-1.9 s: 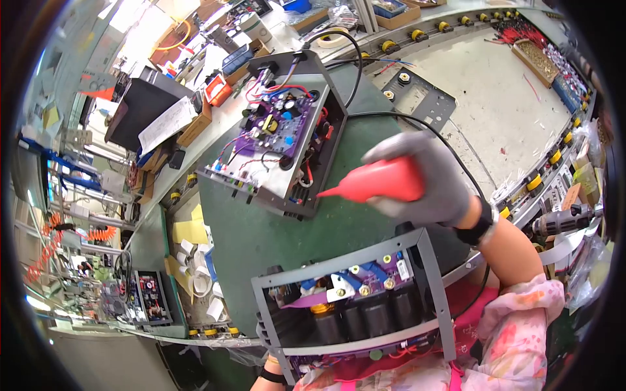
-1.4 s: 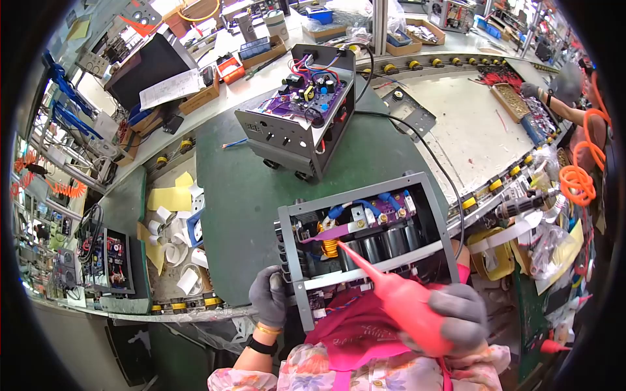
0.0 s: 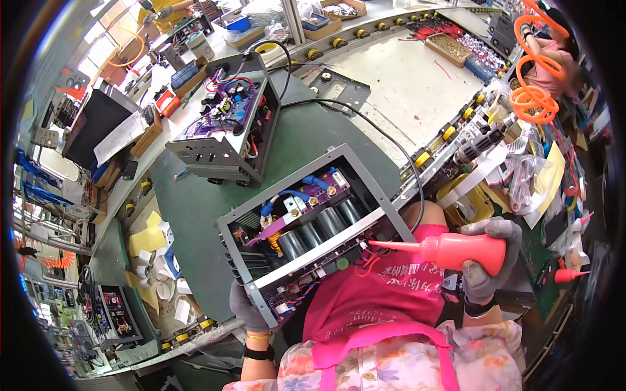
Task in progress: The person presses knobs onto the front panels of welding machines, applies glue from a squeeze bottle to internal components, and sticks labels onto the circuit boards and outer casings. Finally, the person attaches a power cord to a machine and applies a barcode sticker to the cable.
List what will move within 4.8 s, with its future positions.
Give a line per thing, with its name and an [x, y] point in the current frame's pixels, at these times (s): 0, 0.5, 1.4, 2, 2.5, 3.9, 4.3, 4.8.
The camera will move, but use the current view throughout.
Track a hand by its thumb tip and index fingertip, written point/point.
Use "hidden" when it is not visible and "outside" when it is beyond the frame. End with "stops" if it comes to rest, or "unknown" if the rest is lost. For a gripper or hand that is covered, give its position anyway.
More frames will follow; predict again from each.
red glue squeeze bottle: [460, 251] [452, 250] [434, 286] [379, 293] [353, 321] [315, 284] [339, 289] [333, 304]
open welding machine with purple circuit board: [311, 233] [308, 233] [316, 231] [316, 232] [311, 233] [297, 205] stops
left hand: [253, 284]/[252, 279] [256, 281]/[255, 275] [252, 285]/[251, 281] [252, 282]/[248, 276] [270, 319]/[268, 289] [232, 284]/[242, 253] [232, 285]/[240, 252] [230, 284]/[236, 246]
right hand: [464, 264]/[492, 227] [450, 263]/[479, 229] [429, 304]/[464, 263] [379, 310]/[403, 282] [354, 348]/[370, 316] [329, 298]/[324, 284] [347, 309]/[357, 283] [344, 324]/[348, 307]

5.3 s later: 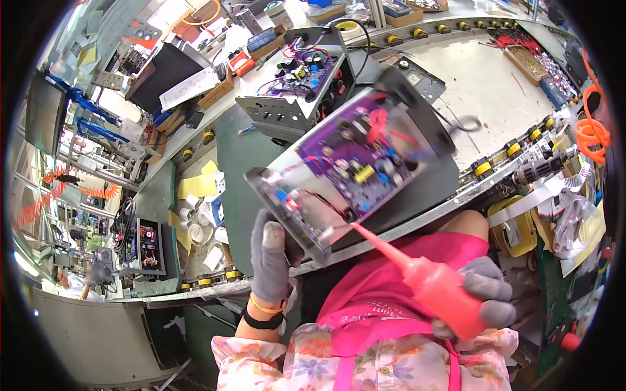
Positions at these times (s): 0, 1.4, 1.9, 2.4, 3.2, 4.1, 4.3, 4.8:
red glue squeeze bottle: [440, 293] [556, 277] hidden hidden hidden [539, 304] stops
open welding machine with purple circuit board: [352, 164] [300, 159] [314, 149] stops
curled white label strip with red triangles: hidden hidden hidden hidden [224, 250] [289, 250] [303, 256] [298, 256]
left hand: [269, 223]/[294, 209] [273, 212]/[256, 198] unknown
right hand: [431, 313]/[477, 307] [574, 276]/[576, 265] unknown

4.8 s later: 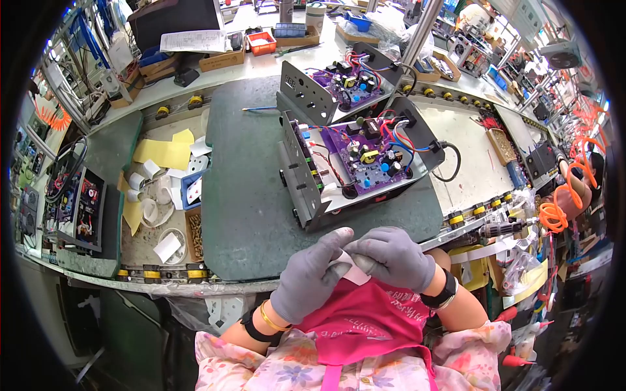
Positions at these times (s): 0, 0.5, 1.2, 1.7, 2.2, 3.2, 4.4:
curled white label strip with red triangles: [352, 268] [347, 269] [343, 281] [347, 267] [362, 280] [351, 270] [336, 274]
left hand: [344, 264]/[347, 231] [342, 263]/[345, 232] [333, 286]/[334, 268] [354, 280]/[342, 252] [361, 284]/[359, 263] [352, 283]/[348, 264] [335, 284]/[332, 263]
right hand: [355, 266]/[356, 254] [352, 261]/[348, 252] [384, 132]/[382, 131] [364, 276]/[362, 255] [375, 277]/[375, 268] [380, 255]/[380, 244] [396, 145]/[388, 145]

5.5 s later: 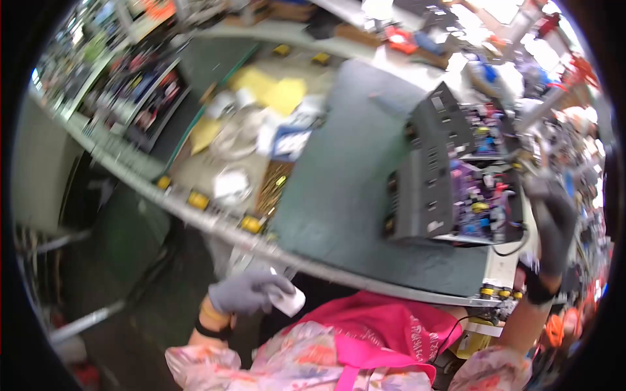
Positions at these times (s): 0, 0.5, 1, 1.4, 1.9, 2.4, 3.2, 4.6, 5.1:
curled white label strip with red triangles: [289, 300] [228, 253] hidden hidden hidden hidden hidden hidden hidden
flat white sticker sheet with red marks: [292, 144] [292, 144] hidden hidden hidden hidden [291, 134] [294, 139] [275, 124]
left hand: [276, 300]/[291, 290] [233, 256]/[236, 246] [295, 142]/[293, 131] [284, 147]/[291, 138] [281, 142]/[286, 134] [281, 145]/[286, 133] [284, 137]/[281, 133] [290, 139]/[287, 141] [277, 125]/[270, 122]
right hand: [532, 206]/[528, 194] [457, 322]/[456, 317] [418, 288]/[416, 282] stops

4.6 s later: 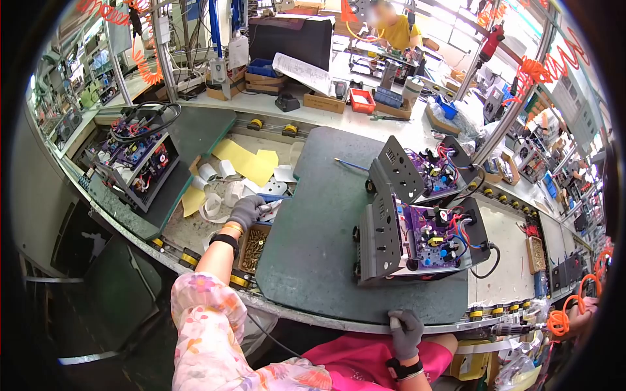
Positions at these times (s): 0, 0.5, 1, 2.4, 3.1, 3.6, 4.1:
flat white sticker sheet with red marks: [270, 205] [253, 193] [360, 308] [394, 323] [390, 321] [250, 198] [262, 204]
left hand: [267, 206]/[264, 207] [255, 194]/[249, 192] [342, 310]/[349, 303] [389, 325]/[388, 321] [386, 323]/[382, 318] [243, 206]/[238, 193] [262, 211]/[261, 203]
right hand: [394, 319]/[391, 316] [394, 320]/[392, 316] [391, 319]/[392, 302] [403, 333]/[408, 327] [405, 334]/[411, 328] [442, 316]/[452, 305] [482, 249]/[508, 222]

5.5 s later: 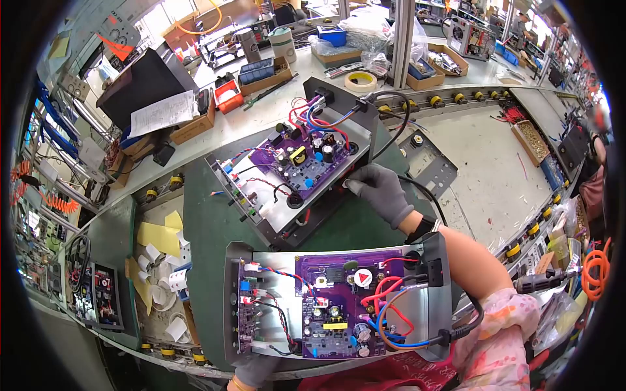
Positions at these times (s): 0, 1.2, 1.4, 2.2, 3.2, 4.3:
open welding machine with purple circuit board: [337, 303] [290, 286] [269, 270] [271, 295] stops
open welding machine with purple circuit board: [293, 164] [375, 218] [380, 239] [383, 246] stops
long white barcode sticker strip: [508, 307] [508, 307] [508, 307] [508, 307] [530, 313] [326, 388]
left hand: [286, 341]/[263, 321] [224, 257]/[209, 235] [208, 229]/[203, 210] [277, 368]/[247, 342] outside unknown
right hand: [347, 184]/[352, 180] [419, 324]/[427, 307] [395, 368]/[404, 346] [569, 297]/[578, 289] unknown

